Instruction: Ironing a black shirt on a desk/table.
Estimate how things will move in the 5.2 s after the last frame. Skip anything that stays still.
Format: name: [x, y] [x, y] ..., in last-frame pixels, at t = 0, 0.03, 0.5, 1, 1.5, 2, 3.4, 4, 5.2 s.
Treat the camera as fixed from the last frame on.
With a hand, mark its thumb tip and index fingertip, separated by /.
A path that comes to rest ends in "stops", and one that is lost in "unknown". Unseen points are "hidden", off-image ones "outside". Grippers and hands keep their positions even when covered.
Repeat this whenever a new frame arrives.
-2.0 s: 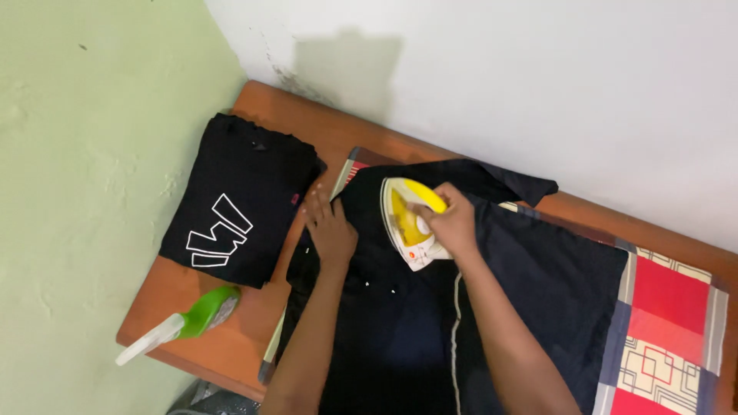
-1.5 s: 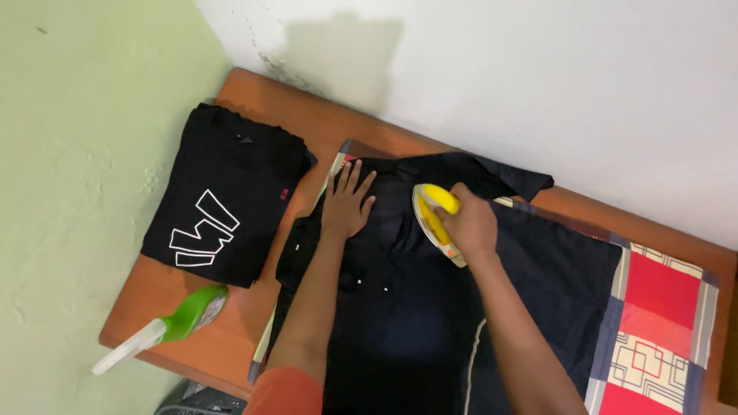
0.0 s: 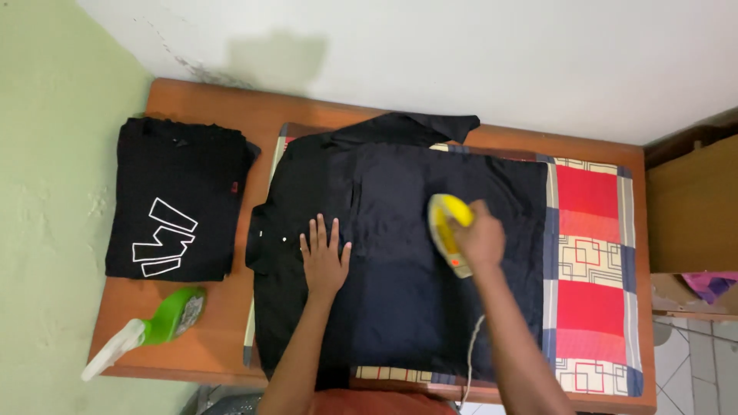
yellow and white iron: [452, 233] [442, 236] [399, 247] [397, 244] [399, 238] [512, 266] [555, 280] [562, 259] [510, 213]
left hand: [348, 242]/[334, 218] [348, 243]/[333, 219] [339, 250]/[330, 226] [338, 249]/[328, 225] [339, 249]/[328, 225] [339, 248]/[329, 224] [405, 230]/[397, 202] [392, 206]/[386, 185] [380, 196]/[375, 173]
right hand: [451, 219]/[469, 211] [439, 223]/[457, 213] [390, 234]/[406, 223] [387, 234]/[400, 222] [393, 227]/[406, 216] [517, 248]/[539, 244] [559, 264]/[584, 264] [565, 239]/[594, 233] [515, 197]/[538, 190]

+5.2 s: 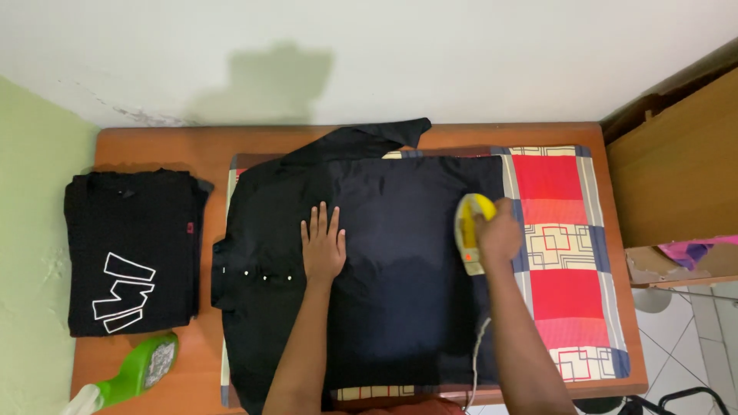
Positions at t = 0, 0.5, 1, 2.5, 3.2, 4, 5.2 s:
yellow and white iron: [475, 232] [480, 219] [381, 200] [531, 228] [536, 277] [539, 284] [539, 284]
black long-sleeved buttoned shirt: [363, 271] [363, 271] [363, 271] [363, 271] [363, 271] [345, 281] [331, 279]
left hand: [343, 231]/[335, 208] [340, 200]/[331, 182] [347, 191]/[338, 168] [341, 193]/[332, 171] [377, 267]/[372, 244] [277, 389]/[264, 379] [235, 400]/[237, 396]
right hand: [477, 215]/[498, 206] [478, 199]/[499, 191] [374, 185]/[383, 171] [535, 211]/[559, 207] [548, 280]/[568, 271] [445, 366]/[452, 350] [400, 380]/[399, 371]

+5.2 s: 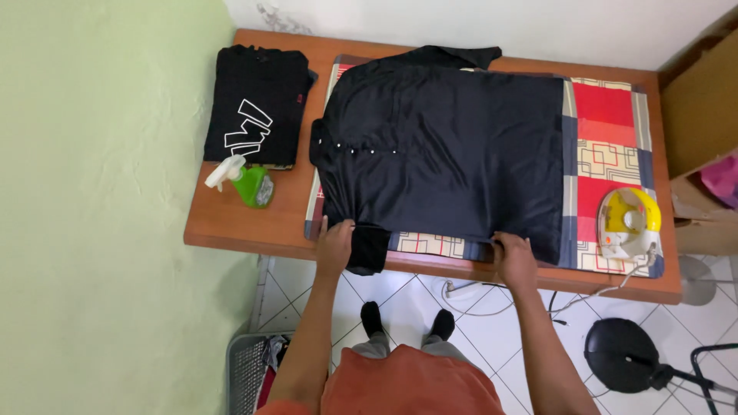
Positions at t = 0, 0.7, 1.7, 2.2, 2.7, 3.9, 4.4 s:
black long-sleeved buttoned shirt: [441, 156] [453, 150] [462, 89] [462, 73] [459, 90] [443, 133] [442, 92]
left hand: [351, 227]/[352, 226] [362, 155]/[359, 154] outside [424, 118]/[426, 104] [410, 127]/[407, 123] [358, 66]/[348, 62] [358, 4]/outside
right hand: [495, 243]/[495, 236] [549, 190]/[546, 183] [572, 31]/[575, 30] [511, 120]/[515, 115] [517, 151]/[517, 148] [513, 96]/[531, 79] [542, 46]/[553, 37]

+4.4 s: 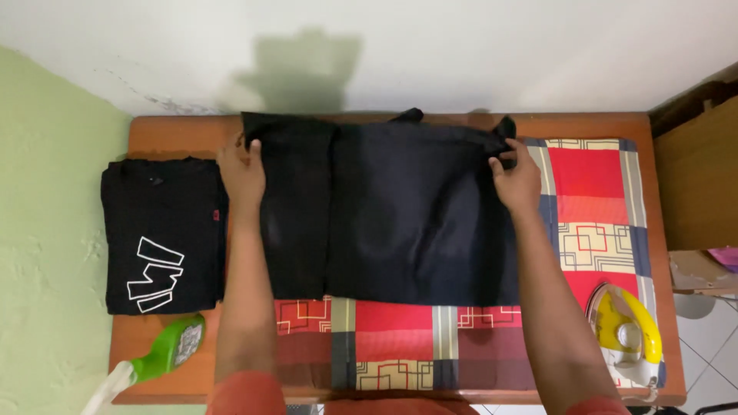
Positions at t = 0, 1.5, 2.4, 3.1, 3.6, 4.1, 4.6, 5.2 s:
black long-sleeved buttoned shirt: [386, 213] [414, 232] [399, 228] [392, 263] [400, 276] [394, 279] [394, 289] [397, 301]
left hand: [256, 141]/[241, 133] [239, 261]/[232, 270] [284, 289]/[275, 290] [279, 353]/[274, 343] [298, 378]/[286, 373] [311, 398]/[301, 363] [289, 399]/[285, 391] [307, 378]/[307, 364]
right hand: [497, 158]/[508, 145] [601, 276]/[599, 278] [519, 284]/[516, 287] [534, 331]/[525, 327] [447, 352]/[450, 339] [423, 375]/[429, 342] [423, 373]/[430, 337] [357, 408]/[351, 394]

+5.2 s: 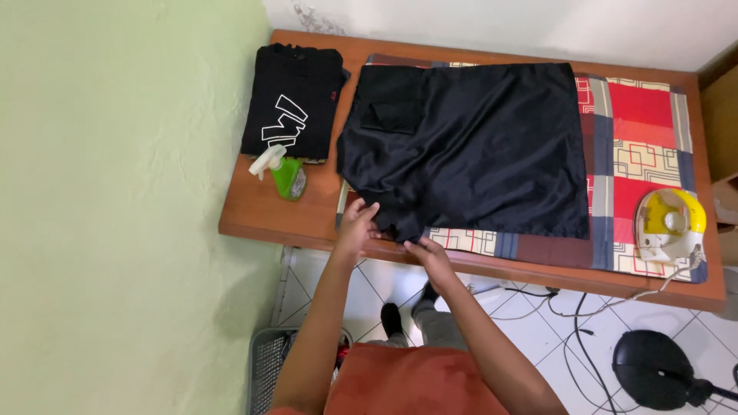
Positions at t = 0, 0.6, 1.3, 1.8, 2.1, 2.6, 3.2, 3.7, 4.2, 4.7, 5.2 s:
black long-sleeved buttoned shirt: [464, 150] [455, 147] [454, 133] [452, 126] [461, 125] [456, 121] [456, 121] [437, 103] [438, 123] [444, 129] [447, 131]
left hand: [377, 205]/[376, 201] [380, 245]/[369, 220] [405, 250]/[408, 245] [363, 217]/[354, 207] [375, 184]/[370, 176] [382, 149]/[380, 143] [385, 121]/[384, 100] [369, 21]/[362, 12] [397, 121]/[382, 107] [392, 135]/[379, 118] [372, 147]/[353, 132]
right hand: [409, 242]/[404, 236] [416, 258]/[425, 247] [446, 259]/[446, 239] [447, 247]/[448, 235] [459, 211]/[457, 199] [470, 169]/[473, 162] [487, 137]/[507, 118] [498, 137]/[527, 120] [507, 141]/[533, 126] [560, 170]/[570, 179] [549, 188]/[568, 177]

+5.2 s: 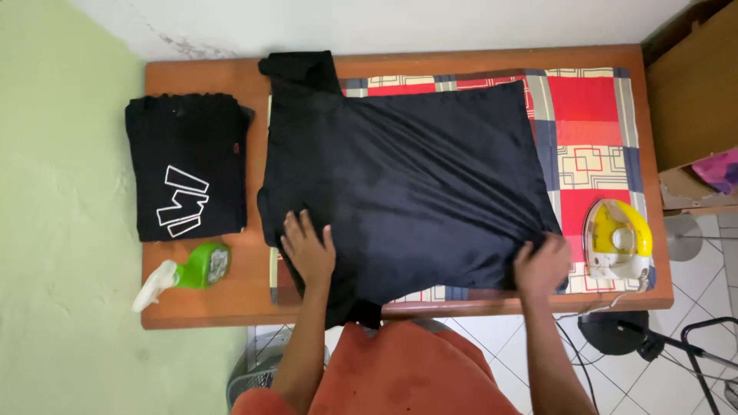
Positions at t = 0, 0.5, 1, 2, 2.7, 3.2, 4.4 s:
black long-sleeved buttoned shirt: [409, 194] [408, 214] [404, 213] [412, 197] [400, 189] [397, 198] [395, 146]
left hand: [326, 226]/[301, 211] [308, 292]/[297, 299] [283, 283]/[277, 282] [341, 277]/[325, 254] [322, 179]/[302, 163] [296, 111]/[272, 104] [334, 117]/[319, 97]
right hand: [528, 244]/[548, 233] [466, 298]/[472, 287] [484, 309]/[481, 302] [552, 286]/[565, 288] [469, 180]/[475, 167] [449, 102]/[462, 82] [498, 85]/[521, 66]

